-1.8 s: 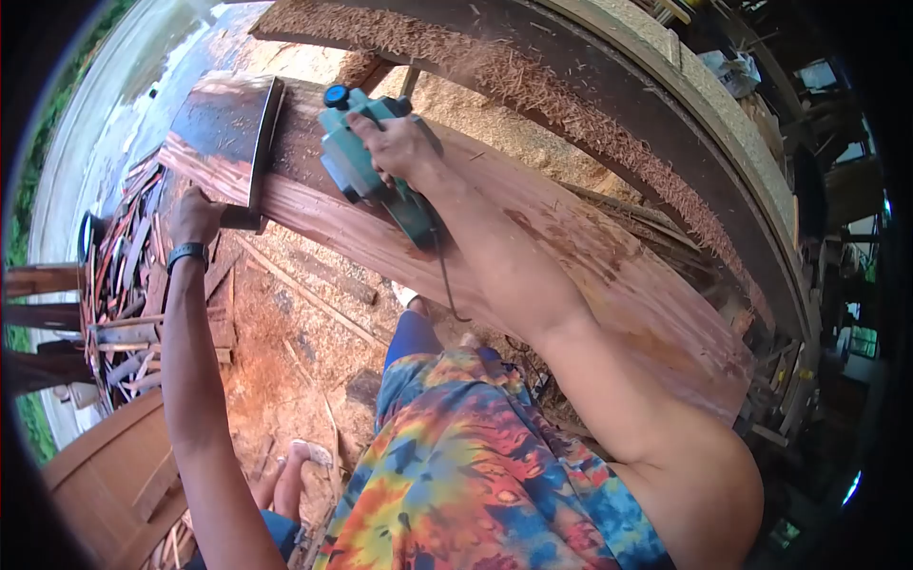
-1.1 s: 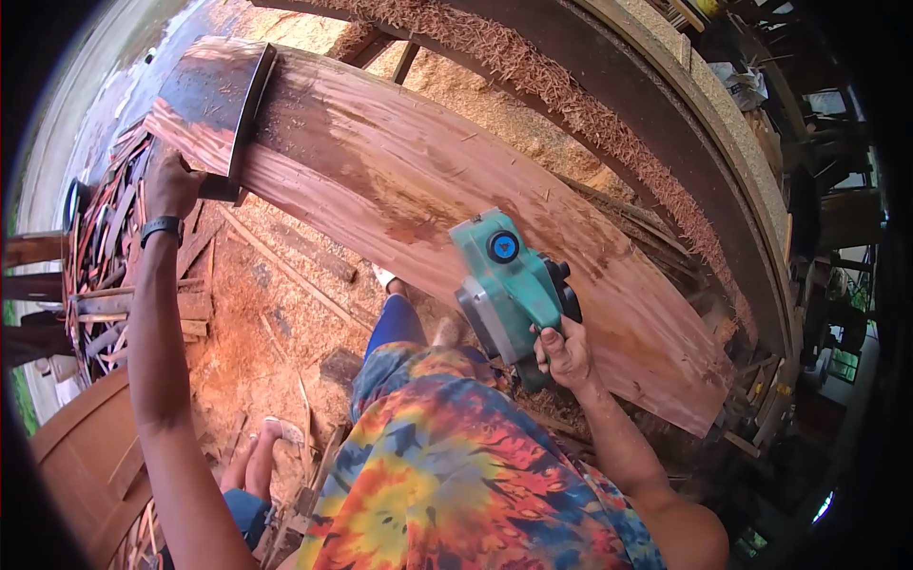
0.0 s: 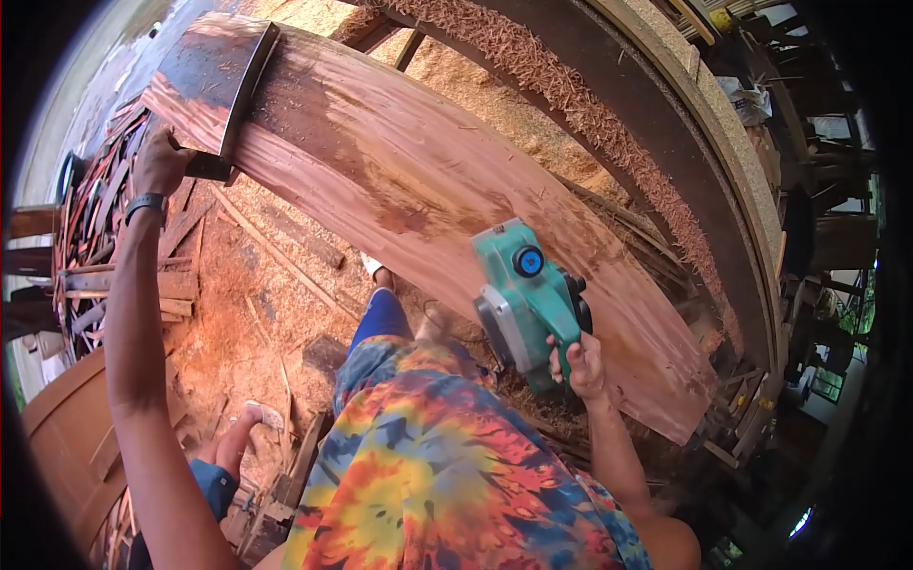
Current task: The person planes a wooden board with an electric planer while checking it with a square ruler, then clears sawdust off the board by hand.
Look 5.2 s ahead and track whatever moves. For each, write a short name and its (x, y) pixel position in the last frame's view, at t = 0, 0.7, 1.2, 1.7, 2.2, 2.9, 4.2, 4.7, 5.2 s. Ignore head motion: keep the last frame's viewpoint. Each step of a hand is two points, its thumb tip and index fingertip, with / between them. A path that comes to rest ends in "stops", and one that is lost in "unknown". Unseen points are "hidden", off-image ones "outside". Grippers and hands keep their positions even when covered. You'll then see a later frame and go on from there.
green electric planer: (534, 302) (442, 139) (523, 225) (650, 273) (651, 268) (649, 287) (640, 289) (646, 287) (648, 269)
metal square ruler: (242, 108) (242, 104) (303, 120) (455, 210) (445, 214) (441, 208) (534, 278) (524, 268) (334, 213)
left hand: (190, 147)/(172, 149) (192, 151)/(176, 151) (242, 181)/(227, 180) (382, 270)/(364, 262) (383, 251)/(363, 239) (379, 249)/(356, 235) (480, 321)/(469, 311) (465, 311)/(449, 301) (284, 268)/(263, 267)
right hand: (578, 347)/(550, 342) (474, 114)/(461, 152) (538, 243)/(539, 226) (662, 269)/(663, 272) (672, 246)/(668, 257) (678, 252)/(670, 265) (676, 252)/(670, 254) (678, 249)/(672, 257) (698, 252)/(676, 242)

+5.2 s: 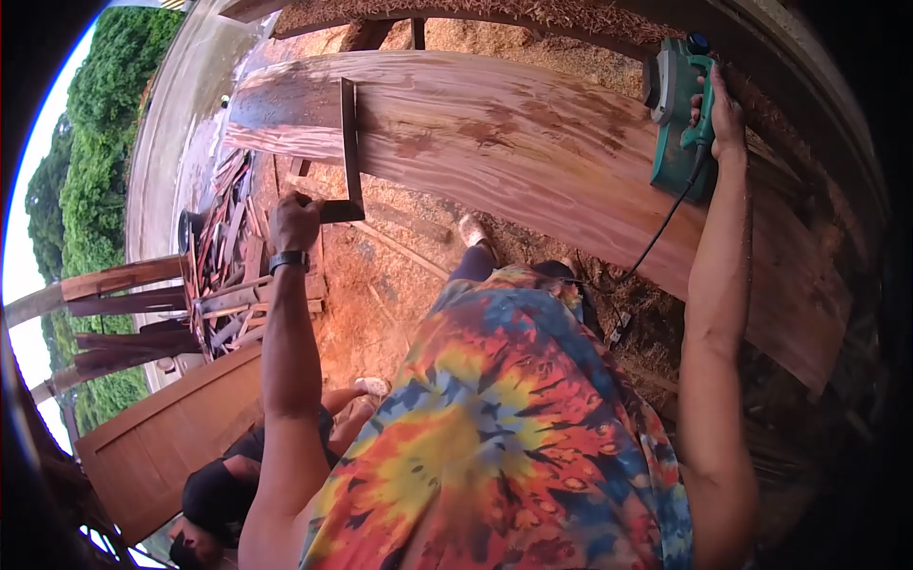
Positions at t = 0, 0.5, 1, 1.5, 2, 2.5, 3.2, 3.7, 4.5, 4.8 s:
green electric planer: (679, 117) (617, 123) (398, 188) (391, 156) (373, 86) (394, 159) (396, 120) (413, 119) (371, 178) (348, 138)
metal square ruler: (351, 154) (269, 124) (270, 109) stops
left hand: (320, 199)/(308, 204) (248, 151)/(240, 154) (242, 139)/(236, 141) stops
right hand: (713, 68)/(696, 77) (671, 87)/(646, 101) (395, 205)/(405, 224) (381, 169)/(397, 187) (365, 68)/(378, 89) (376, 180)/(400, 187) (383, 121)/(408, 133) (408, 125)/(431, 148) (355, 208)/(379, 218) (333, 152)/(357, 161)

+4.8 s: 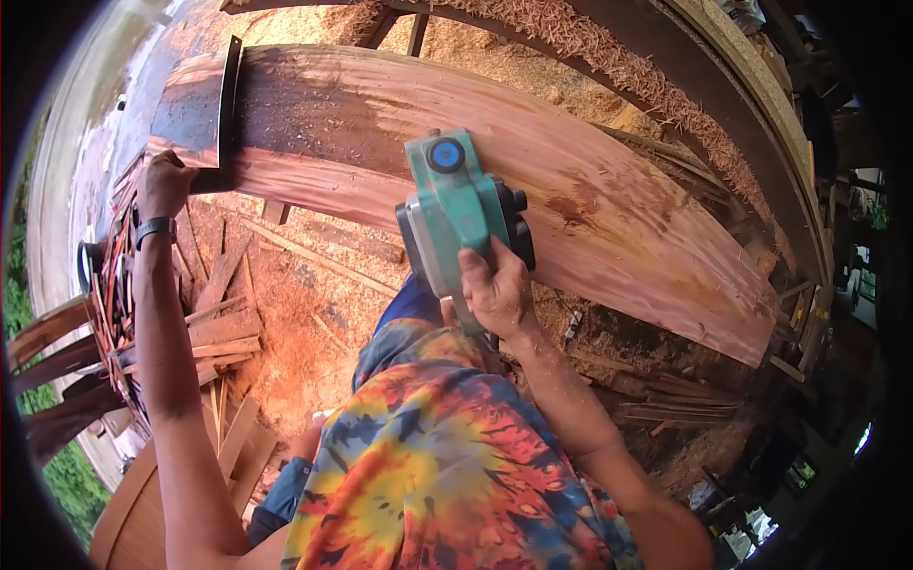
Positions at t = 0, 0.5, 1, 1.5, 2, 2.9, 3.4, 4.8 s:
green electric planer: (459, 221) (379, 112) (428, 231) (348, 88) (466, 260) (442, 204) (452, 190) (449, 117)
right hand: (460, 252)/(460, 249) (363, 85)/(371, 112) (433, 263)/(438, 258) (324, 55)/(343, 81) (482, 309)/(479, 300) (465, 206)/(454, 222) (486, 211)/(474, 224) (483, 89)/(470, 121)

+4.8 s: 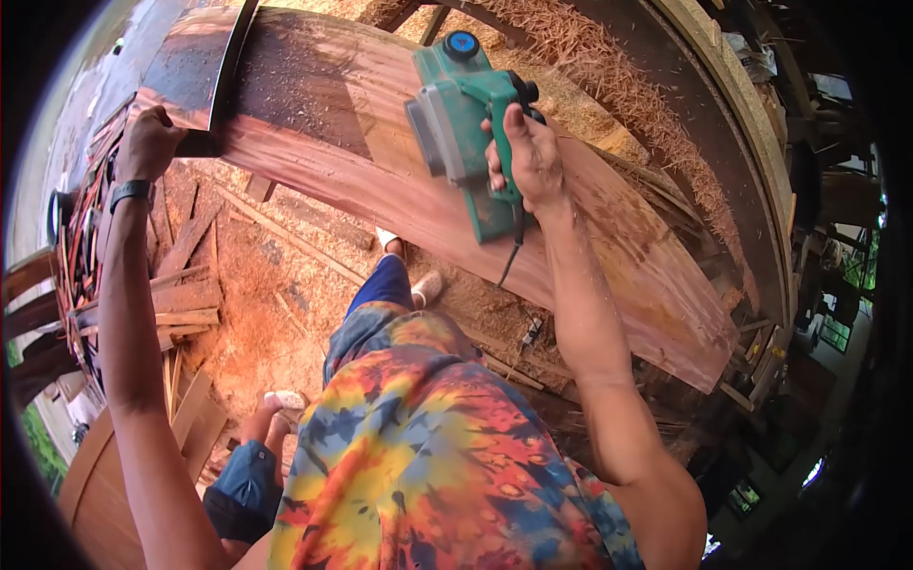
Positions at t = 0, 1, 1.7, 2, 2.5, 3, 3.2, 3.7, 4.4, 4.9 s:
green electric planer: (471, 125) (359, 157) (372, 234) (361, 206) (302, 73) (412, 253) (373, 186) (330, 113) (390, 185) (358, 117)
right hand: (515, 107)/(487, 131) (368, 151)/(371, 178) (375, 260)/(383, 259) (361, 225)/(373, 233) (277, 25)/(295, 62) (429, 307)/(426, 295) (382, 208)/(390, 216) (317, 64)/(333, 102) (418, 207)/(414, 219) (355, 88)/(369, 118)

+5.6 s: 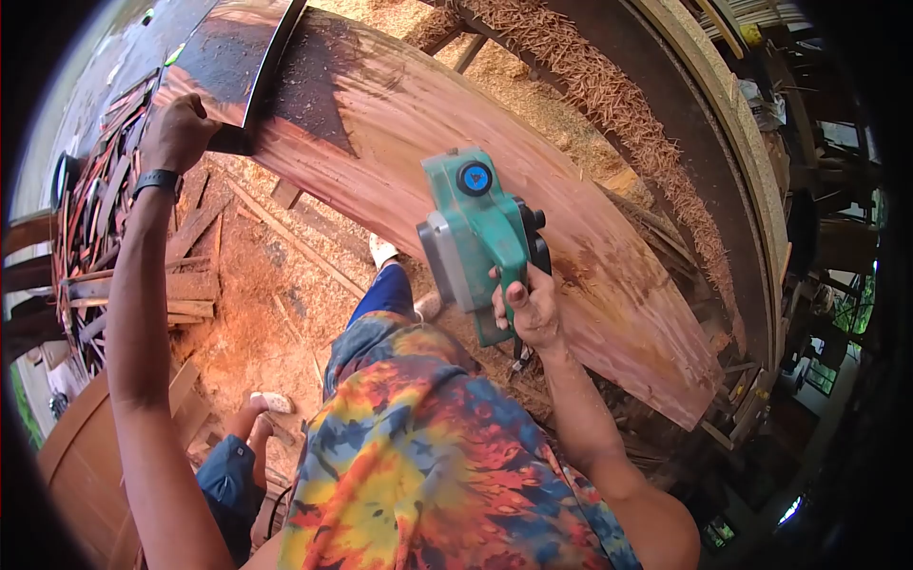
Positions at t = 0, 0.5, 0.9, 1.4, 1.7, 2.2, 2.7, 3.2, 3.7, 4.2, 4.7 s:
green electric planer: (484, 238) (420, 80) (577, 158) (606, 192) (604, 214) (583, 185) (597, 196) (599, 206) (602, 206) (618, 207) (645, 246)
metal square ruler: (265, 77) (266, 69) (283, 83) (467, 191) (461, 192) (472, 201) (510, 227) (534, 245) (531, 243) (541, 250) (552, 264)
left hand: (212, 119)/(195, 121) (211, 122)/(196, 123) (223, 149)/(216, 144) (389, 241)/(376, 227) (394, 232)/(379, 219) (409, 240)/(393, 227) (447, 270)/(436, 261) (478, 288)/(468, 279) (472, 285)/(463, 276) (480, 294)/(470, 286) (493, 305)/(485, 300)
right hand: (519, 289)/(494, 276) (409, 78)/(421, 76) (597, 144)/(604, 141) (625, 160)/(620, 177) (631, 166)/(621, 181) (609, 142)/(609, 143) (620, 155)/(614, 157) (625, 158)/(619, 169) (623, 155)/(616, 157) (627, 173)/(623, 193) (666, 220)/(664, 229)

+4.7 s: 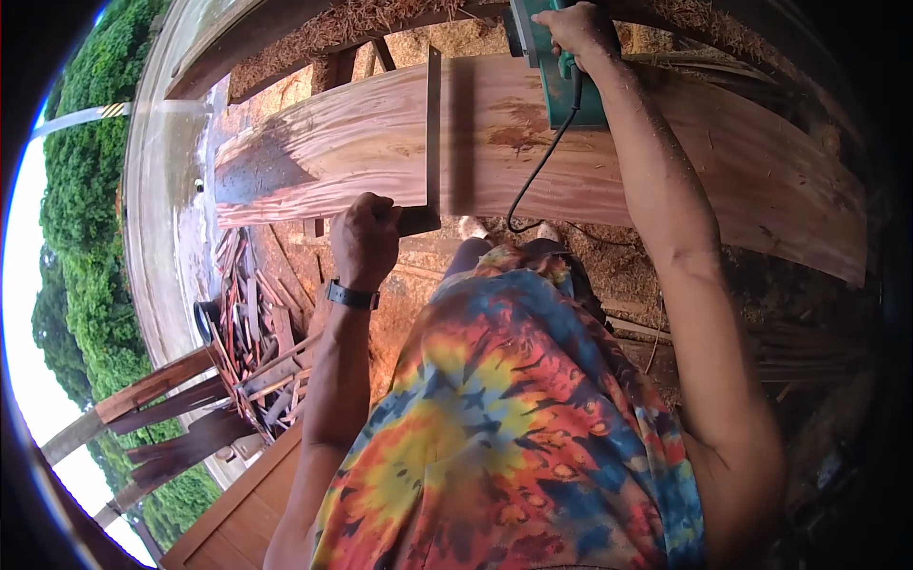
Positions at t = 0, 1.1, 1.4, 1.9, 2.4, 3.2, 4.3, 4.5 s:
green electric planer: (559, 54) (561, 67) (562, 63) (545, 83) (509, 241) (394, 135) (355, 153) (326, 128)
metal square ruler: (432, 142) (452, 138) (446, 138) (292, 195) (259, 182) stops
left hand: (396, 208)/(388, 208) (415, 201)/(406, 200) (410, 202)/(399, 202) (284, 244)/(280, 243) (239, 217)/(238, 217) stops
right hand: (537, 15)/(558, 25) (531, 17)/(550, 26) outside/(548, 8) (547, 23)/(545, 50) (521, 288)/(531, 288) (388, 130)/(417, 150) (343, 165)/(374, 174) (296, 116)/(326, 133)

